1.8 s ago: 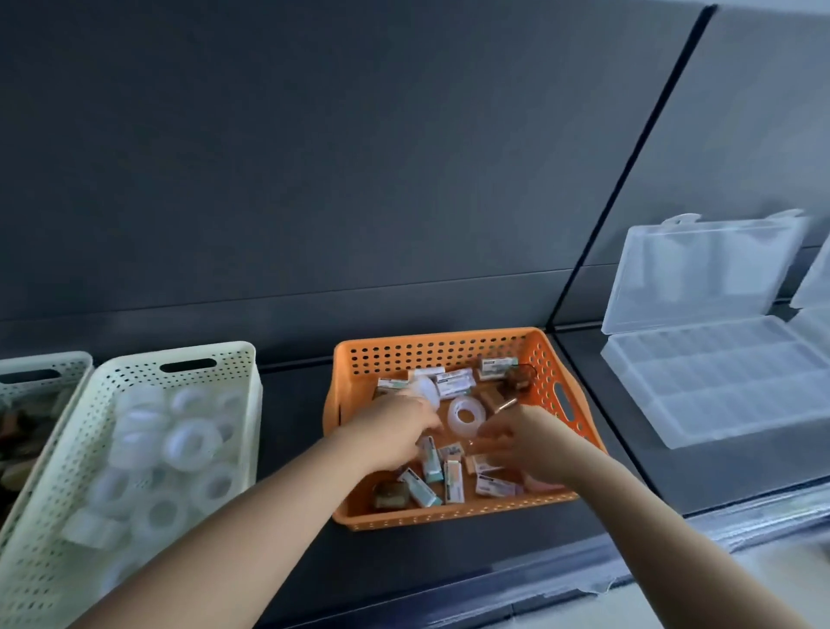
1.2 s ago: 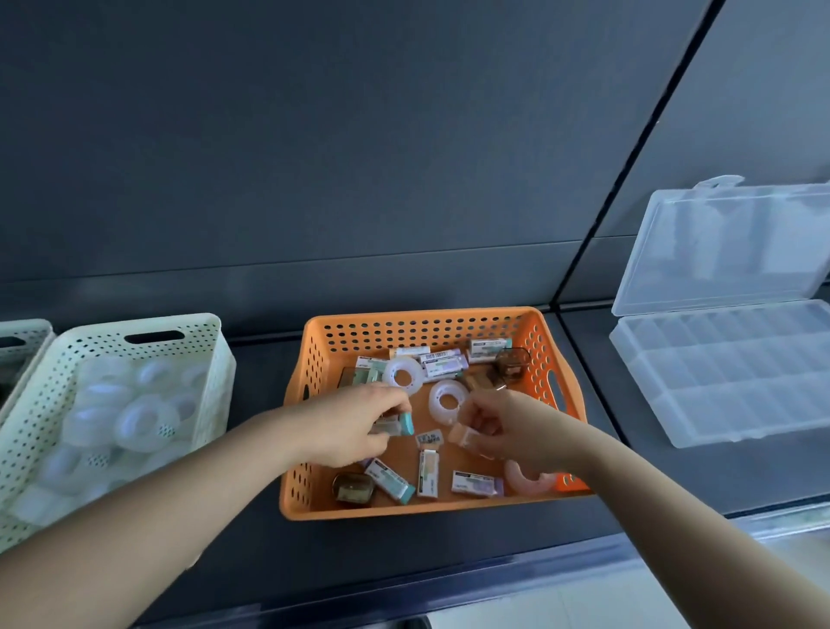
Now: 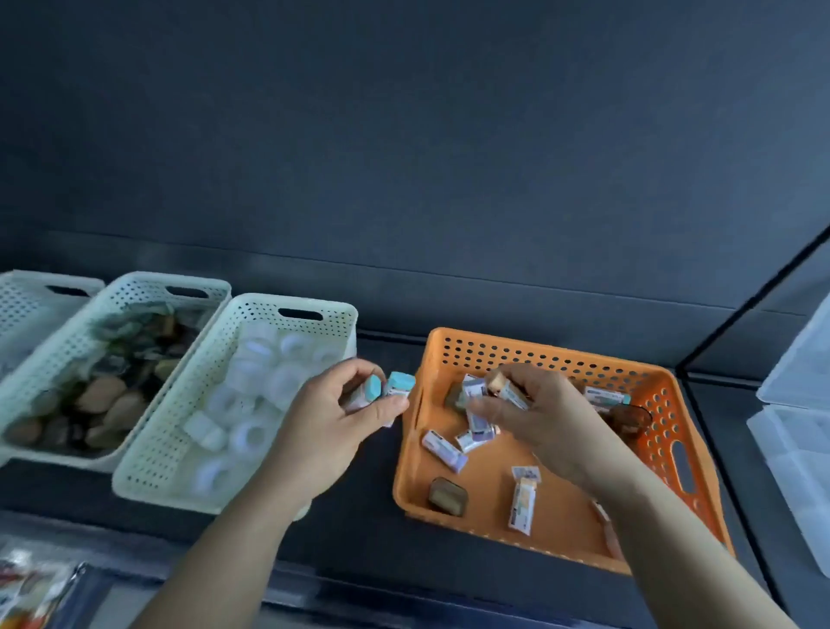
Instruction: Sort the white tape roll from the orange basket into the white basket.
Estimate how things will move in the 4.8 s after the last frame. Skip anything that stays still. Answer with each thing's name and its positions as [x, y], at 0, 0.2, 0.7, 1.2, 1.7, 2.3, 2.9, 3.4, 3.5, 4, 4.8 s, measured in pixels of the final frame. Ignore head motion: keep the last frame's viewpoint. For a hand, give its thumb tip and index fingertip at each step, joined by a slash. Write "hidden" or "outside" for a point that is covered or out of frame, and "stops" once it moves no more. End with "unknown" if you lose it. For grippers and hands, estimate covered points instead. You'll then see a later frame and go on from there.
bunch of teal erasers: [381, 388] [224, 410] outside outside outside outside hidden hidden hidden hidden hidden
bunch of orange and purple erasers: [493, 397] [364, 388] outside outside outside [17, 354] [17, 354] hidden hidden hidden hidden
left hand: [404, 398]/[389, 392] [248, 411]/[245, 408] outside outside outside outside [6, 440]/[69, 408] [401, 459]/[418, 431] [432, 440]/[449, 414] [503, 415]/[526, 394] [496, 385]/[511, 381]
right hand: [470, 397]/[494, 410] [347, 385]/[374, 399] outside outside outside/[5, 344] outside [69, 469]/[141, 425] [501, 578]/[542, 539] [533, 556]/[561, 524] [544, 448]/[558, 419] [557, 404]/[550, 396]

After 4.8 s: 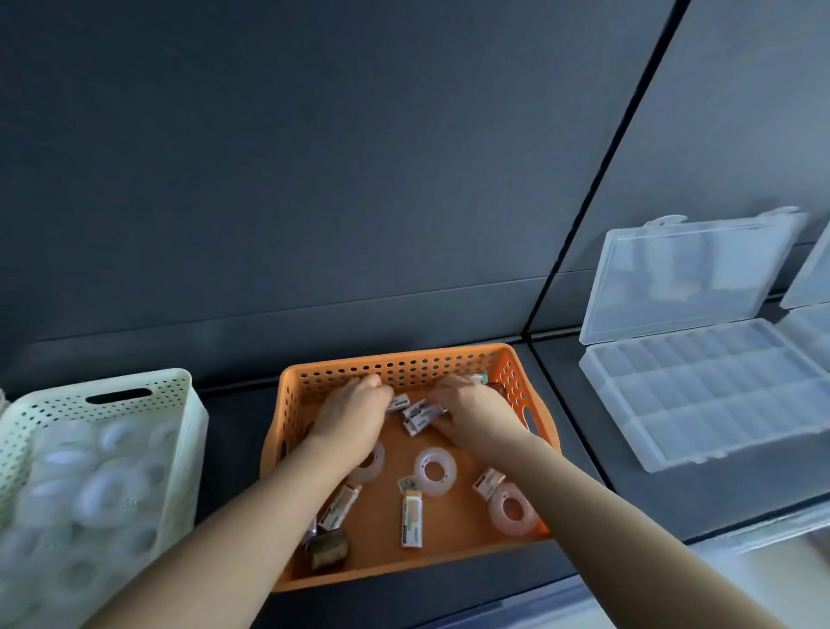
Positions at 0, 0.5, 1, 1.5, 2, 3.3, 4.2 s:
bunch of white and purple erasers: [396, 403] [411, 393] [373, 409] [277, 427] outside outside hidden
bunch of white-sleeved erasers: [423, 415] [458, 386] [424, 413] [365, 402] outside outside hidden
left hand: [374, 404]/[389, 394] [410, 404]/[402, 388] [377, 408]/[359, 400] [272, 419]/[280, 444] outside outside outside
right hand: [431, 406]/[425, 399] [460, 394]/[458, 387] [436, 401]/[422, 397] [350, 416]/[374, 420] outside outside outside/[123, 584]

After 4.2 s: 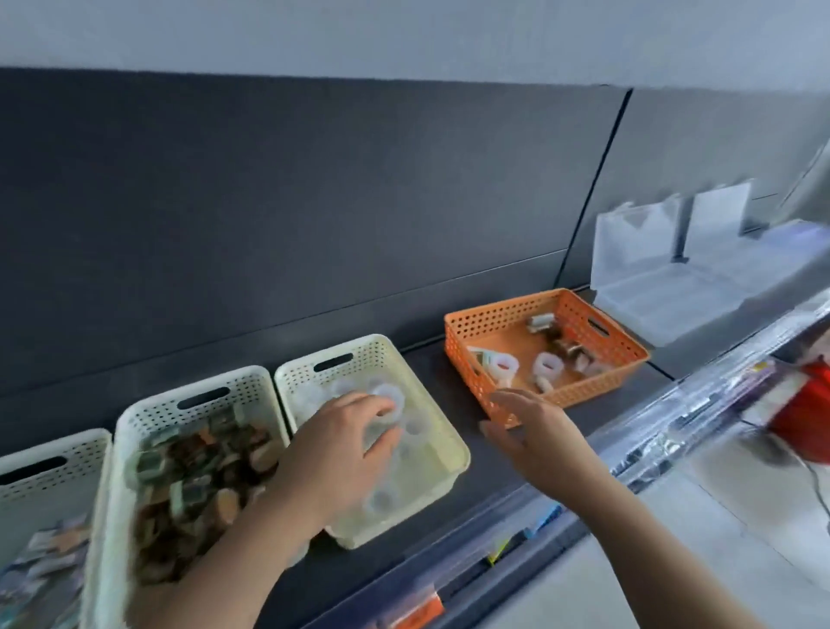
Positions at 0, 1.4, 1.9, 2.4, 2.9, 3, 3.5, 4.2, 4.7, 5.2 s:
white tape roll: [549, 367] [553, 358] [613, 319] [606, 311] [501, 336] [477, 353] [431, 426] hidden hidden hidden
white tape roll: [502, 367] [517, 361] [584, 360] [576, 352] [392, 428] [381, 455] [355, 447] hidden hidden hidden
white tape roll: [597, 371] [597, 371] [607, 375] [591, 356] [414, 410] [407, 439] [393, 455] hidden hidden hidden
white-sleeved orange eraser: [558, 391] [558, 391] [558, 391] [558, 391] [558, 391] [558, 391] [558, 391] [558, 391] [565, 390] [587, 328]
left hand: [399, 419]/[399, 394] [526, 353]/[521, 334] [610, 368]/[601, 354] [612, 356]/[590, 335] [439, 416]/[407, 392] [428, 449]/[402, 425] [382, 448]/[364, 424] [519, 373]/[505, 362] [523, 367]/[526, 361] [510, 347]/[501, 344]
right hand: [482, 423]/[482, 393] [558, 361]/[546, 342] [620, 330]/[604, 302] [613, 320]/[597, 294] [508, 347]/[493, 321] [485, 367]/[471, 340] [438, 443]/[405, 409] [555, 373]/[541, 364] [561, 385]/[551, 377] [596, 322]/[585, 320]

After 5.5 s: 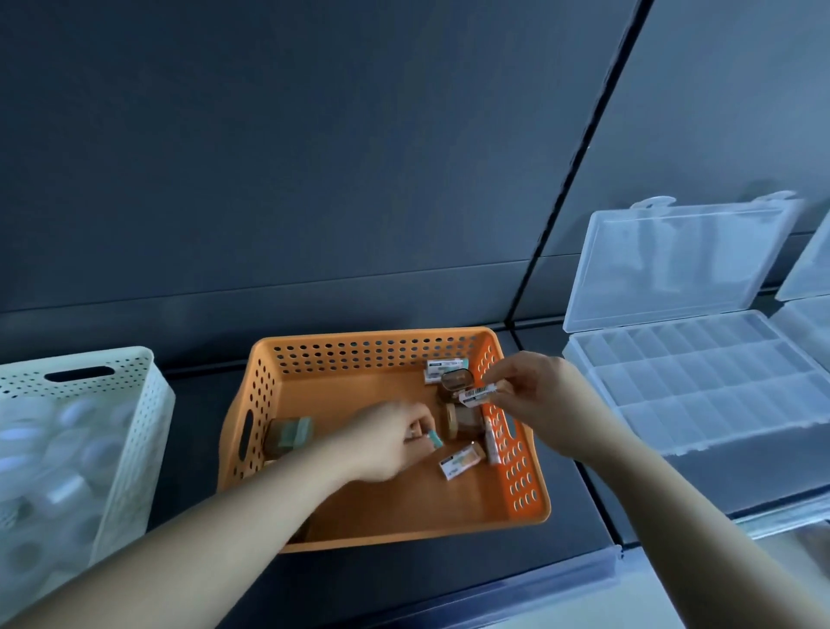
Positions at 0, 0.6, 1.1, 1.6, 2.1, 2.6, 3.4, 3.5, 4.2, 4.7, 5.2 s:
bunch of teal and orange erasers: [425, 438] [397, 435] [228, 444] outside outside outside hidden hidden hidden hidden hidden
white-sleeved orange eraser: [479, 394] [455, 408] [269, 428] outside outside outside hidden hidden hidden hidden hidden
bunch of brown and green sharpeners: [455, 383] [455, 383] [455, 383] hidden hidden hidden hidden hidden [452, 382] [367, 368] [304, 428]
bunch of brown sharpeners: [462, 420] [462, 420] [462, 420] [462, 420] [462, 420] [462, 420] [462, 420] [462, 420] [462, 420] [458, 419] [379, 447]
left hand: [437, 438]/[432, 428] [414, 455]/[398, 432] [268, 460]/[246, 433] outside outside outside outside outside [437, 392]/[442, 359] [359, 345]/[390, 351] [301, 454]/[314, 409]
right hand: [492, 393]/[487, 389] [468, 401]/[450, 396] [269, 440]/[268, 425] outside outside outside outside outside [484, 430]/[475, 401] [458, 413]/[444, 406] [354, 468]/[349, 422]

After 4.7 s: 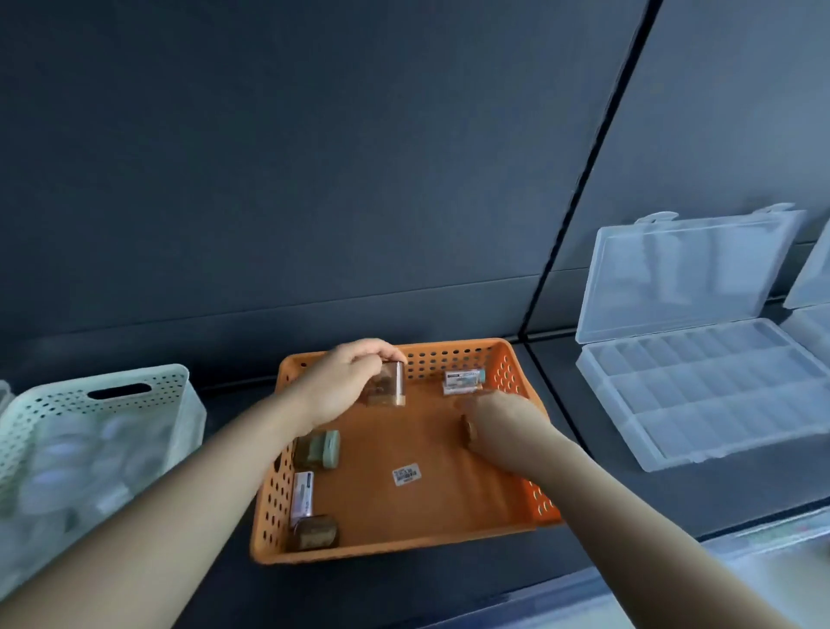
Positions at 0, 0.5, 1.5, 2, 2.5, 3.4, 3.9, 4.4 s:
bunch of brown and green sharpeners: [384, 381] [314, 446] [265, 433] [182, 455] outside outside hidden hidden
bunch of brown sharpeners: [472, 429] [398, 458] [325, 516] [313, 468] outside outside hidden hidden
left hand: [378, 359]/[407, 364] [324, 466]/[334, 422] [304, 447]/[303, 393] [247, 457]/[233, 409] outside outside [38, 445]/[89, 411] [374, 416]/[384, 388]
right hand: [472, 423]/[459, 417] [377, 477]/[369, 434] [308, 533]/[312, 516] [313, 462]/[315, 469] outside outside [162, 442]/[186, 391] [468, 444]/[468, 444]

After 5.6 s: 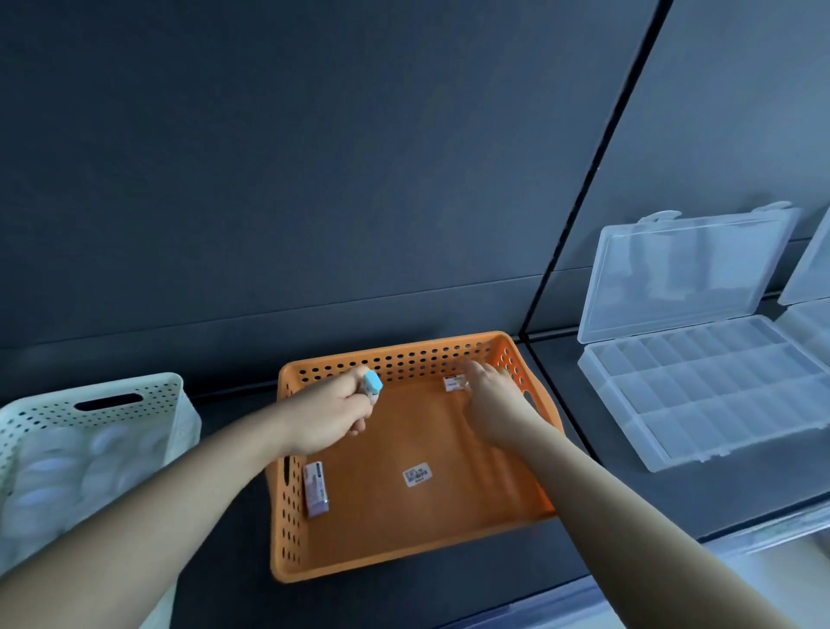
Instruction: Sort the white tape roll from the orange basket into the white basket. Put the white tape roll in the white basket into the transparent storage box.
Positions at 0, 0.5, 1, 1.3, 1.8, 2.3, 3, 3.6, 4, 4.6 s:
white perforated basket of tape rolls: [84, 486] [84, 486] [84, 486] [84, 486] [84, 486] [84, 486] [84, 486] [75, 536] [59, 566] outside
bunch of blue and purple erasers: [370, 384] [342, 440] [344, 451] [168, 446] outside outside hidden hidden hidden hidden
bunch of white and orange erasers: [456, 383] [444, 424] [422, 432] [328, 423] outside outside hidden hidden hidden hidden
left hand: [372, 398]/[376, 408] [340, 498]/[325, 450] [346, 478]/[336, 453] [193, 482]/[166, 472] outside outside outside outside outside unknown
right hand: [481, 397]/[461, 367] [436, 433]/[452, 423] [405, 443]/[415, 435] [297, 442]/[314, 439] outside outside outside [124, 587]/[145, 534] [150, 618]/outside outside

